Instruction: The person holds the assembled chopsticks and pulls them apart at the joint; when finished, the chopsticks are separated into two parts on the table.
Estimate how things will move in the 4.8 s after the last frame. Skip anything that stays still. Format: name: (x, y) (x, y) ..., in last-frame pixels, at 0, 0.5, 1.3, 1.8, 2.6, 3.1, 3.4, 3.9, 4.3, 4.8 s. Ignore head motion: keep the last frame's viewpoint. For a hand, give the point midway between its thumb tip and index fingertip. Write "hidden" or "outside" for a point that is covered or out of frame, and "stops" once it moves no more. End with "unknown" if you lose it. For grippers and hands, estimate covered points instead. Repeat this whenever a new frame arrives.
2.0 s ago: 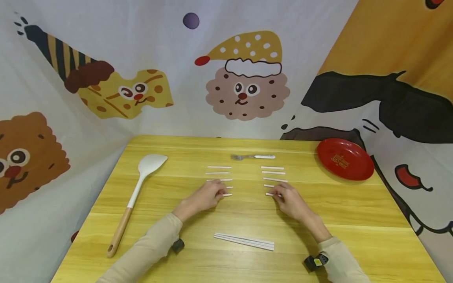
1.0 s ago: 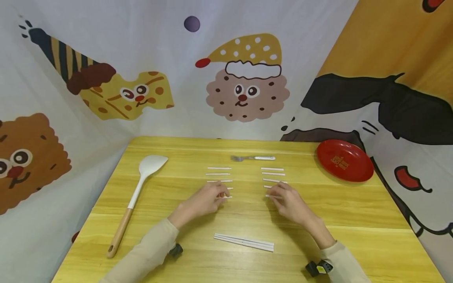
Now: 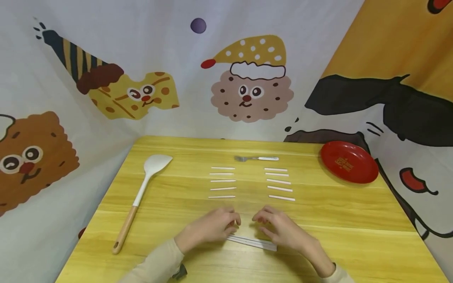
white chopstick tip half: (233, 236) (233, 236) (233, 234) (233, 225) (232, 202) (234, 202) (234, 205) (231, 209) (212, 196) (192, 182)
white chopstick handle half: (263, 241) (263, 241) (261, 239) (262, 224) (262, 202) (264, 202) (264, 206) (262, 210) (285, 202) (308, 194)
left hand: (239, 231) (238, 234) (237, 234) (240, 227) (244, 206) (245, 207) (245, 210) (241, 214) unknown
right hand: (258, 227) (254, 237) (251, 238) (255, 225) (252, 206) (254, 206) (255, 210) (253, 214) unknown

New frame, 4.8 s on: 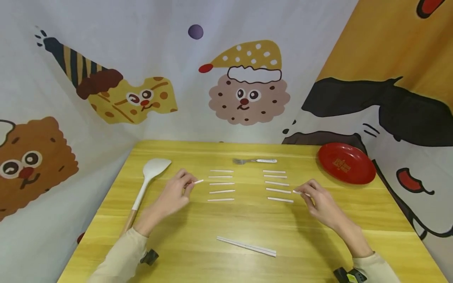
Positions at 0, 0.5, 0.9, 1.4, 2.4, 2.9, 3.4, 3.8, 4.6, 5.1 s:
white chopstick tip half: (190, 185) (215, 194) (220, 205) (220, 208) stops
white chopstick handle half: (306, 195) (281, 200) (284, 207) stops
white chopstick tip half: (231, 241) (231, 241) (231, 241) (231, 241) (231, 241) (231, 241) (232, 243) (232, 241) (229, 202) (229, 204)
white chopstick handle half: (261, 248) (261, 248) (261, 248) (261, 248) (261, 248) (261, 248) (261, 249) (261, 245) (261, 205) (260, 205)
left hand: (196, 184) (220, 197) (226, 206) (227, 211) (229, 217) (239, 239) (238, 245) (238, 244) (239, 205) (240, 208)
right hand: (300, 194) (284, 201) (278, 208) (276, 209) (275, 209) (258, 233) (253, 246) (253, 245) (253, 207) (249, 208)

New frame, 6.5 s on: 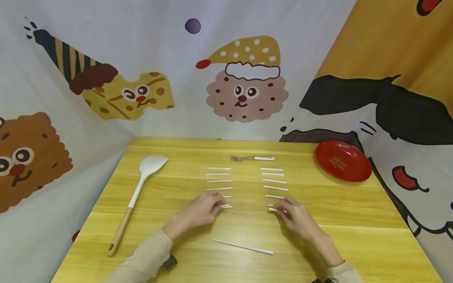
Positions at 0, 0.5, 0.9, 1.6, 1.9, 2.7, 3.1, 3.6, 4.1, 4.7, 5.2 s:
white chopstick tip half: (217, 207) (219, 217) (219, 218) (218, 219) (218, 219) (218, 219) (218, 219) (218, 219) (218, 219) (218, 219) hidden
white chopstick tip half: (229, 243) (229, 243) (229, 243) (229, 243) (229, 245) (230, 225) (230, 207) (226, 217) (163, 193) (209, 215) hidden
white chopstick handle half: (258, 250) (258, 250) (258, 250) (258, 250) (258, 250) (261, 224) (261, 208) (257, 218) (317, 211) (294, 219) hidden
left hand: (224, 209) (227, 219) (227, 220) (238, 236) (237, 246) (239, 226) (243, 210) (237, 221) (180, 194) (218, 216) unknown
right hand: (277, 212) (276, 216) (277, 216) (263, 227) (251, 246) (256, 226) (253, 211) (247, 221) (310, 212) (289, 220) unknown

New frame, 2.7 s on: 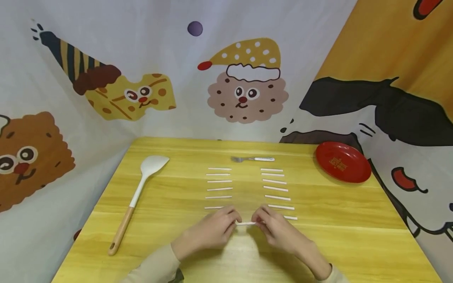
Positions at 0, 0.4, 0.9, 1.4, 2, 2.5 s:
white chopstick tip half: (231, 224) (231, 206) (227, 216) (165, 192) (210, 214) hidden
white chopstick handle half: (261, 223) (261, 207) (257, 217) (317, 211) (294, 219) hidden
left hand: (240, 225) (243, 209) (238, 221) (182, 193) (218, 215) unknown
right hand: (256, 225) (253, 210) (247, 220) (310, 212) (289, 219) unknown

